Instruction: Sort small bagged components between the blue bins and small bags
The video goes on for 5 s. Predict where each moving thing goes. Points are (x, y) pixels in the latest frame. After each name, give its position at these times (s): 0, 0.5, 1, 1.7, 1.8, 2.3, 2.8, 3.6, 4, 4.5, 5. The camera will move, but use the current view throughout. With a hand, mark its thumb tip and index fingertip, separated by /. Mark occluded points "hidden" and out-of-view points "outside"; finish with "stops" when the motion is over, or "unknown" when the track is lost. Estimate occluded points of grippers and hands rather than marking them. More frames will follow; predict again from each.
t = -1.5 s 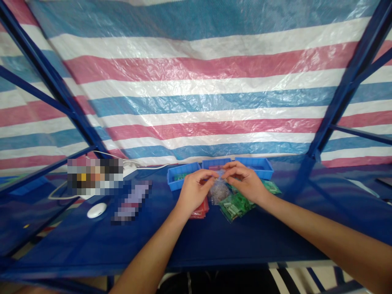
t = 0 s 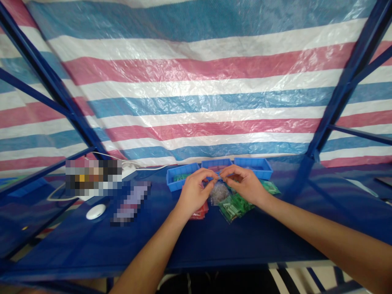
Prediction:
small clear plastic bag: (219, 177) (217, 178) (217, 179) (214, 176) (218, 173) (244, 167) (244, 168) hidden hidden hidden (244, 168)
small green plastic bag: (230, 211) (230, 211) (230, 211) (230, 211) (230, 211) (230, 211) (230, 211) (230, 211) (230, 209) (230, 207) (224, 186)
left hand: (215, 181)/(220, 180) (219, 182)/(220, 177) (217, 180)/(220, 179) (218, 182)/(214, 166) (219, 183)/(214, 165) (218, 184)/(219, 176) (217, 183)/(218, 178) (235, 204)/(234, 194) (241, 216)/(244, 206) (234, 206)/(242, 204) (222, 183)/(228, 174)
right hand: (225, 180)/(222, 177) (227, 179)/(221, 180) (225, 179)/(219, 179) (224, 179)/(221, 177) (227, 175)/(225, 172) (245, 164)/(242, 165) (241, 164)/(242, 165) (229, 177)/(227, 179) (229, 176)/(228, 179) (229, 177)/(227, 180) (221, 194)/(215, 180)

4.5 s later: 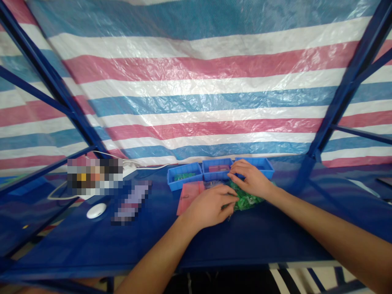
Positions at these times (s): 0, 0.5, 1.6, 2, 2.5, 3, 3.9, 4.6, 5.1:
small green plastic bag: (232, 207) (226, 186) (229, 169) (217, 173) (222, 176) (227, 170) (222, 211) (225, 177) (226, 178)
left hand: (236, 206)/(244, 204) (224, 183)/(230, 174) (222, 184)/(224, 171) (220, 181)/(220, 169) (219, 182)/(220, 170) (220, 181)/(221, 170) (222, 182)/(225, 175) (219, 181)/(221, 171) (224, 188)/(227, 175)
right hand: (230, 177)/(229, 179) (223, 194)/(217, 180) (227, 177)/(232, 174) (225, 182)/(221, 175) (224, 182)/(222, 176) (228, 174)/(231, 169) (224, 228)/(211, 208) (223, 184)/(221, 170) (227, 175)/(227, 166)

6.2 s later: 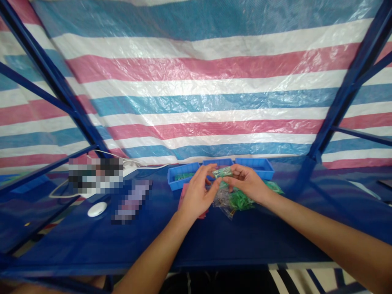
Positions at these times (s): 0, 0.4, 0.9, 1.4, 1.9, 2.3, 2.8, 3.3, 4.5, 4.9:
small green plastic bag: (222, 172) (224, 175) (224, 175) (225, 172) (220, 173) (220, 172) (227, 163) (193, 164) hidden hidden
small red plastic bag: (184, 194) (184, 194) (184, 194) (184, 194) (184, 194) (184, 194) (184, 194) (184, 194) (184, 194) (194, 201)
left hand: (221, 181)/(220, 168) (220, 183)/(225, 179) (220, 181)/(216, 173) (221, 184)/(227, 176) (217, 181)/(216, 172) (214, 176)/(210, 170) (220, 184)/(223, 178) (197, 172)/(198, 165) (207, 189)/(206, 185) (203, 184)/(206, 182)
right hand: (226, 180)/(227, 177) (228, 175)/(226, 169) (225, 183)/(225, 181) (228, 176)/(223, 166) (226, 178)/(224, 181) (226, 175)/(230, 183) (233, 167)/(233, 172) (227, 178)/(223, 175) (221, 204)/(215, 193) (222, 200)/(215, 191)

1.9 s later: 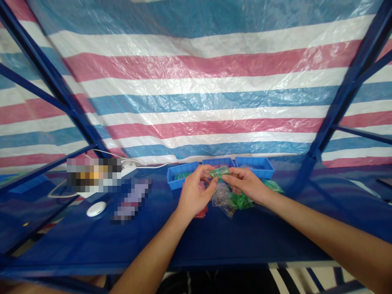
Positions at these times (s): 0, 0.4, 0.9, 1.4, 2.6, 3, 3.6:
small green plastic bag: (219, 172) (219, 171) (227, 162) (193, 163) hidden hidden hidden
small red plastic bag: (201, 211) (201, 211) (201, 211) (201, 211) (201, 211) (193, 200) (211, 193)
left hand: (217, 180)/(215, 171) (214, 175)/(209, 169) (219, 183)/(223, 177) (197, 171)/(197, 164) (207, 188)/(206, 184) (202, 183)/(205, 181) (209, 178)/(209, 173)
right hand: (225, 177)/(223, 180) (226, 174)/(229, 182) (233, 166)/(233, 171) (226, 177)/(222, 174) (221, 203)/(214, 192) (222, 199)/(215, 190) (219, 206)/(213, 186)

